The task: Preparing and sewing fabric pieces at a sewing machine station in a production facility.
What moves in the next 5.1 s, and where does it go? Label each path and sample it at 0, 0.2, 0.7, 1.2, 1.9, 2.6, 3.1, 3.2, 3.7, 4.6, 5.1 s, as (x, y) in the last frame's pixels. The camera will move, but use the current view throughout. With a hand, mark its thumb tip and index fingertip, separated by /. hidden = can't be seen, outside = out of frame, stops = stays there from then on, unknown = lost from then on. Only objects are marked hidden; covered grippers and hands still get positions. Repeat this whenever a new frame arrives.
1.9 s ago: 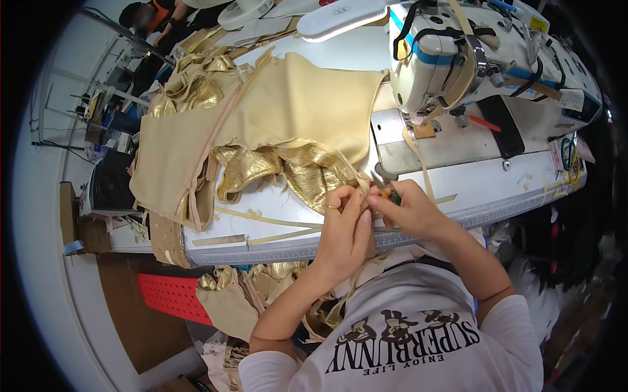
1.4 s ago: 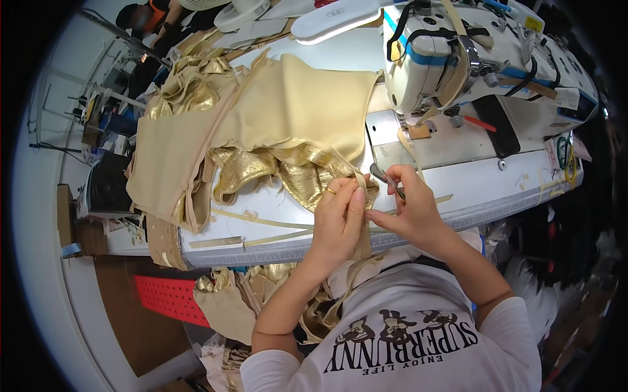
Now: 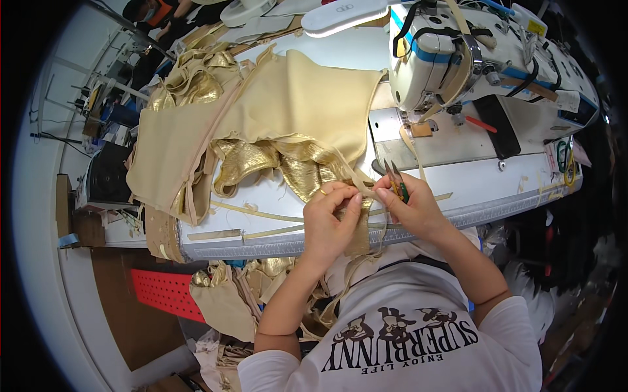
beige and gold garment piece: (298, 125) (299, 126) (298, 126) (298, 126) (297, 126) (296, 126) (296, 126) (296, 127) (301, 129) (304, 138) (295, 138)
green-handled thread snips: (397, 182) (401, 179) (398, 185) (392, 204) (400, 186) (388, 182) (393, 179) (394, 177) (351, 178) (360, 192) (375, 204)
left hand: (358, 196)/(357, 192) (350, 197)/(350, 194) (349, 203)/(348, 199) (357, 205)/(356, 199) (322, 204)/(323, 199) (341, 212)/(347, 210) (323, 195)/(327, 197) (298, 195)/(303, 196) (253, 174)/(248, 175) (286, 166)/(274, 175) (329, 212)/(328, 205)
right hand: (378, 191)/(375, 190) (382, 190)/(380, 193) (382, 192)/(382, 189) (375, 201)/(374, 197) (384, 190)/(384, 188) (369, 195)/(373, 197) (378, 191)/(384, 191) (378, 188)/(384, 186) (335, 184)/(341, 178) (348, 197)/(353, 193) (362, 196)/(366, 189)

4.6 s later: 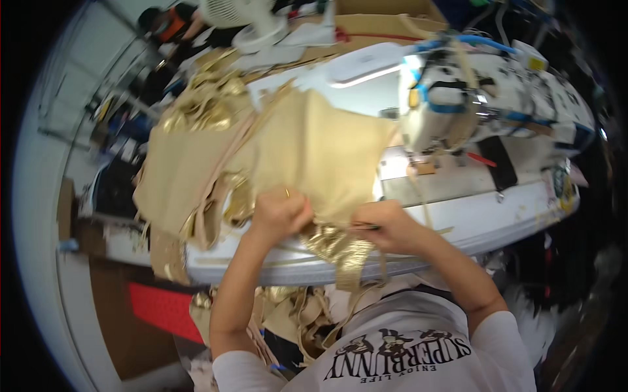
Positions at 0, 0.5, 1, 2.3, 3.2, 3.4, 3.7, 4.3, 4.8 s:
beige and gold garment piece: (314, 174) (306, 174) (305, 175) (315, 185) (306, 177) (304, 178) (302, 182) (313, 181) (312, 180)
green-handled thread snips: (366, 227) (380, 239) (362, 229) (398, 237) (410, 220) (407, 225) (401, 222) (398, 226) (384, 225)
long beige binding strip: (383, 263) (376, 263) (368, 275) hidden hidden hidden hidden (315, 315) (315, 315)
left hand: (295, 200)/(284, 209) (337, 246)/(336, 239) (307, 205)/(310, 198) (364, 229)/(366, 221) (375, 210)/(375, 214) (373, 211)/(373, 213) (366, 215)/(366, 214) (354, 229)/(355, 225) (355, 225)/(349, 220)
right hand: (355, 232)/(359, 228) (368, 231)/(372, 225) (364, 219)/(363, 213) (392, 218)/(381, 209) (390, 212)/(386, 199) (384, 213)/(380, 201) (379, 210)/(383, 209) (374, 224)/(379, 220) (369, 224)/(371, 216)

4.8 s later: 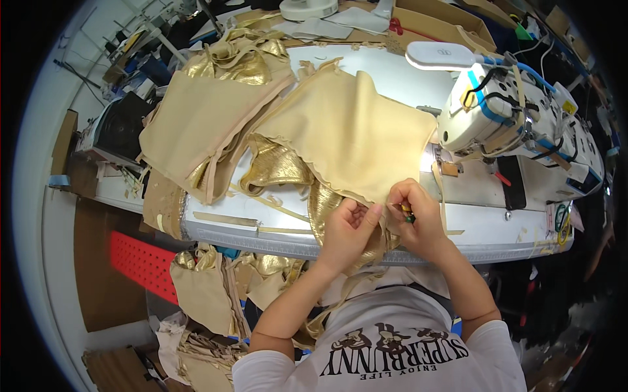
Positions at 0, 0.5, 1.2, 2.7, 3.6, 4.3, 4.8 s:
beige and gold garment piece: (345, 153) (338, 151) (334, 149) (350, 177) (341, 188) stops
green-handled thread snips: (406, 213) (403, 211) (385, 199) (461, 238) (522, 258) (526, 245) (446, 257)
left hand: (378, 207)/(372, 201) (377, 214)/(373, 206) (363, 197)/(359, 191) (405, 234)/(403, 224) (312, 200)/(311, 193) (320, 211)/(312, 181) (388, 247)/(386, 236)
right hand: (391, 209)/(397, 202) (384, 210)/(389, 204) (383, 188)/(394, 187) (439, 215)/(455, 230) (496, 231)/(511, 254) (510, 227)/(514, 247) (433, 247)/(430, 238)

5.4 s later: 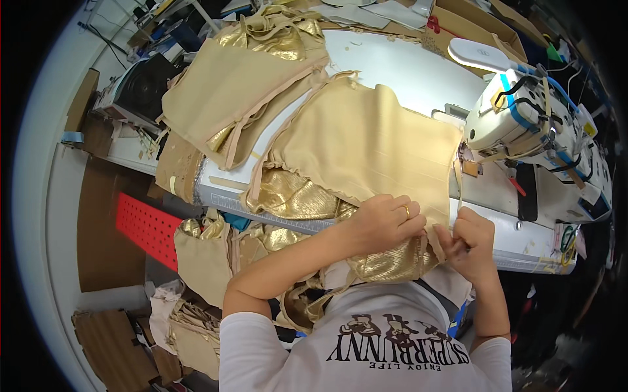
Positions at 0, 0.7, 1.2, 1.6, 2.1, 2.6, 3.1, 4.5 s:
beige and gold garment piece: (358, 174) (362, 173) (375, 178) (357, 180) (372, 179) (368, 180) (376, 175) (389, 179)
green-handled thread snips: (459, 249) (500, 255) (527, 258) (544, 267) (529, 251) (463, 256) (508, 268) (546, 258)
left hand: (416, 232)/(411, 224) (406, 229)/(401, 219) (313, 172)/(306, 158) (275, 152)/(275, 150) (319, 171)/(310, 150) (407, 236)/(422, 227) (377, 201)/(374, 186) (288, 165)/(290, 154)
right hand: (441, 230)/(463, 243) (461, 220)/(475, 244) (500, 226)/(513, 251) (525, 228)/(531, 256) (508, 221)/(515, 247) (446, 233)/(467, 246) (487, 241)/(502, 262) (526, 233)/(532, 254)

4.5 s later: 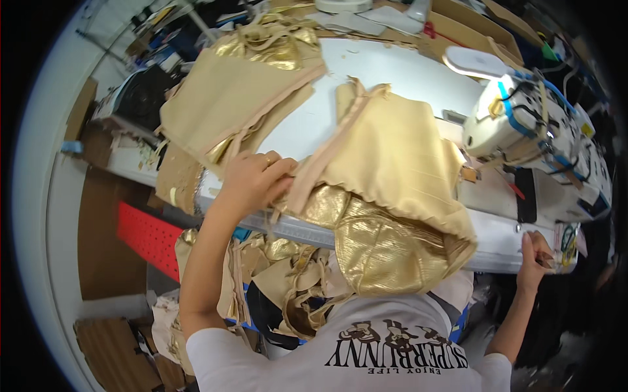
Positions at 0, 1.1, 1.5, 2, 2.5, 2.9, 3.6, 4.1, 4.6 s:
beige and gold garment piece: (388, 188) (388, 192) (376, 185) (379, 181) (340, 159) (342, 164) (340, 166) (337, 166) (350, 164)
green-handled thread snips: (546, 260) (551, 275) (547, 273) (550, 292) (489, 286) (407, 271) (468, 317) hidden hidden
long beige binding strip: (335, 299) (335, 299) (335, 299) (335, 299) (335, 299) (379, 273) (407, 282) (480, 310) (493, 277)
left hand: (287, 177)/(289, 166) (364, 199)/(356, 186) (336, 187)/(328, 167) (413, 219)/(418, 212) (345, 197)/(356, 173) (361, 201)/(360, 198) (296, 133)/(299, 132) (274, 115)/(276, 133) (416, 217)/(414, 211)
right hand: (525, 235)/(532, 256) (535, 256)/(541, 274) (534, 257)/(540, 275) (540, 270)/(543, 289) (523, 302)/(521, 303) (392, 271)/(402, 247) (445, 336)/(447, 330) (575, 332)/(565, 345) unknown

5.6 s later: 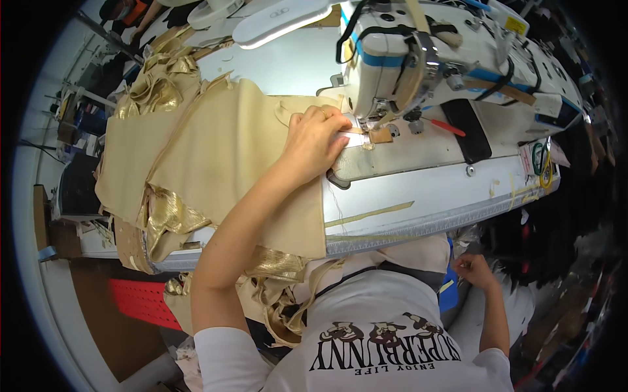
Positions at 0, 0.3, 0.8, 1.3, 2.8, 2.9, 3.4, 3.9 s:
green-handled thread snips: hidden hidden hidden hidden (557, 167) (559, 159) (531, 57) (530, 73)
left hand: (340, 136)/(342, 126) (345, 117)/(342, 115) (345, 94)/(340, 87) (295, 116)/(297, 109) (510, 39)/(515, 35) (510, 39)/(515, 35) (522, 64)/(524, 52) (452, 225)/(472, 219)
right hand: (457, 271)/(457, 266) (454, 266)/(454, 262) (454, 270)/(455, 265) (476, 295)/(480, 292) (545, 153)/(552, 147) (558, 128)/(562, 123) (535, 55)/(534, 52) (527, 76)/(526, 66)

